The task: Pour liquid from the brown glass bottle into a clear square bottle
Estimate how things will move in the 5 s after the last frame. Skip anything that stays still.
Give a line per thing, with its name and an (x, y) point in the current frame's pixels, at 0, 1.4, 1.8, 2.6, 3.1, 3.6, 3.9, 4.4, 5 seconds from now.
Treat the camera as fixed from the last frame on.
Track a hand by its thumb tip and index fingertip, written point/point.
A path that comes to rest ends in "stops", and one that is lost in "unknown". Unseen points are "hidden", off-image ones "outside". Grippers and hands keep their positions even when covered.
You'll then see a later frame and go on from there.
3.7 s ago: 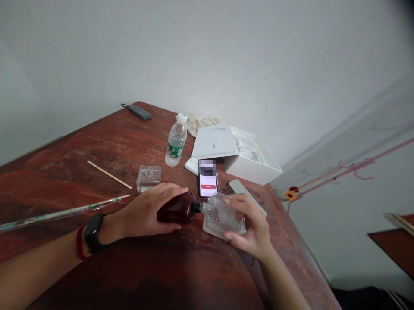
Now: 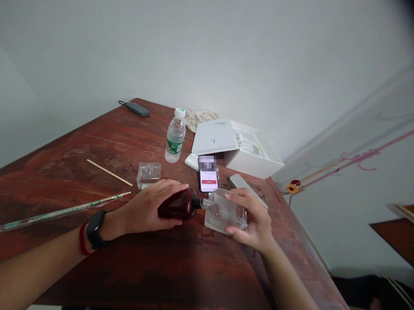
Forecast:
brown glass bottle: (179, 205) (179, 204) (177, 202) (175, 197) stops
clear square bottle: (225, 212) (225, 211) (223, 207) (219, 196) (223, 196) stops
left hand: (179, 221)/(189, 188) (180, 220)/(189, 188) (179, 218)/(187, 184) (178, 214)/(183, 180) (178, 212)/(183, 179) stops
right hand: (224, 231)/(225, 199) (225, 233)/(224, 198) (223, 224)/(222, 193) (219, 212)/(215, 181) (219, 214)/(216, 183) (219, 216)/(217, 185) stops

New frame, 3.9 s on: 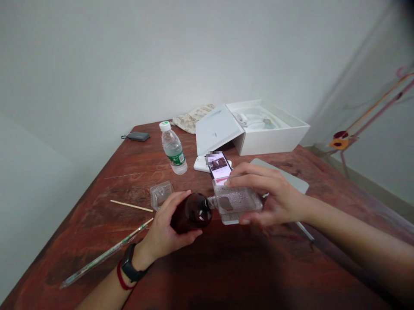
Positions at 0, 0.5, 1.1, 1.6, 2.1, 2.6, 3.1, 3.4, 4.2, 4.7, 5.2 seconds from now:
right hand: (238, 226)/(225, 190) (237, 226)/(225, 190) (238, 229)/(224, 191) (237, 229)/(223, 191) (235, 224)/(224, 185) (235, 222)/(232, 177) stops

